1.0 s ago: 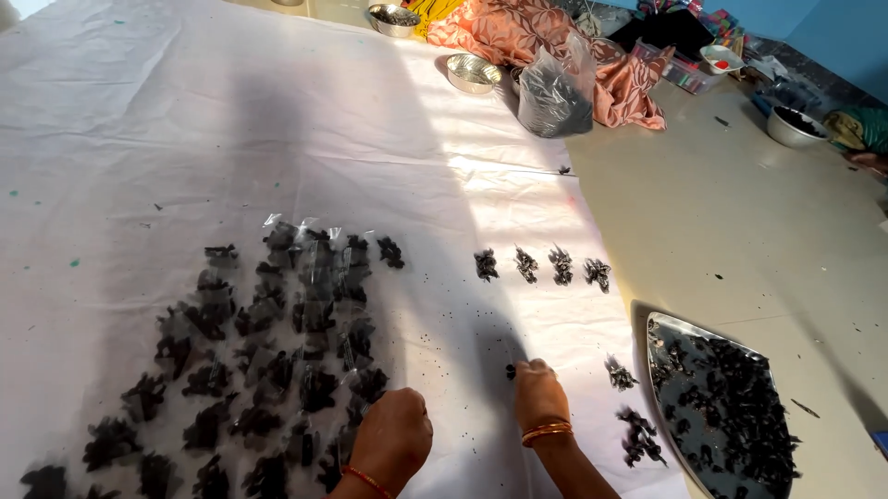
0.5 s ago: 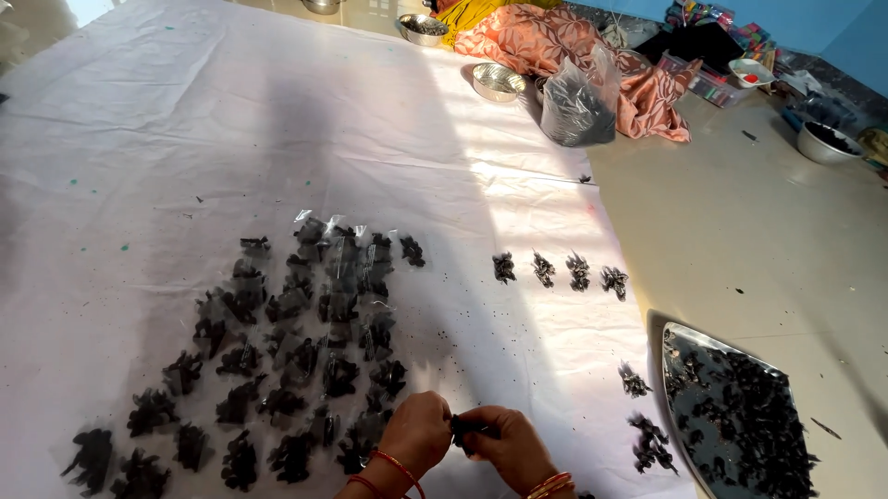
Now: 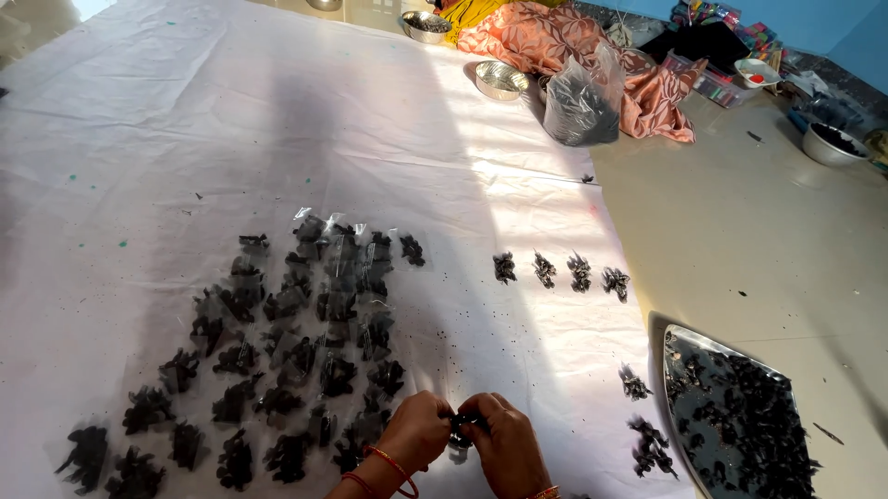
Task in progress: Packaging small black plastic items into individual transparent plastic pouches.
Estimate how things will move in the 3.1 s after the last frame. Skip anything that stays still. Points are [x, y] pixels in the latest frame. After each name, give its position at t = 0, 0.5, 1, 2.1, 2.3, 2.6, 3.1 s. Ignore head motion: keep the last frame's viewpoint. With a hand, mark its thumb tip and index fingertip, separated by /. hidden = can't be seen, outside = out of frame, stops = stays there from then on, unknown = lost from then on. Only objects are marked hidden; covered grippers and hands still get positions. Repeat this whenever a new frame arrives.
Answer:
bunch of small black plastic pieces: [463, 426] [462, 431] [463, 429] [480, 439] [484, 425] [473, 418] [243, 479]
small transparent plastic pouch: [459, 442] [462, 439] [465, 434] [482, 435] [486, 406] [475, 412] [244, 472]
left hand: [453, 419]/[454, 434] [452, 414]/[456, 426] [451, 406]/[459, 418] [477, 406]/[470, 405] [476, 400]/[471, 403] [471, 390]/[467, 392] [462, 349]/[458, 333]
right hand: [464, 426]/[464, 420] [491, 430]/[460, 421] [492, 433]/[458, 424] [496, 417]/[494, 411] [499, 405]/[504, 390] [496, 403]/[496, 397] [292, 448]/[294, 438]

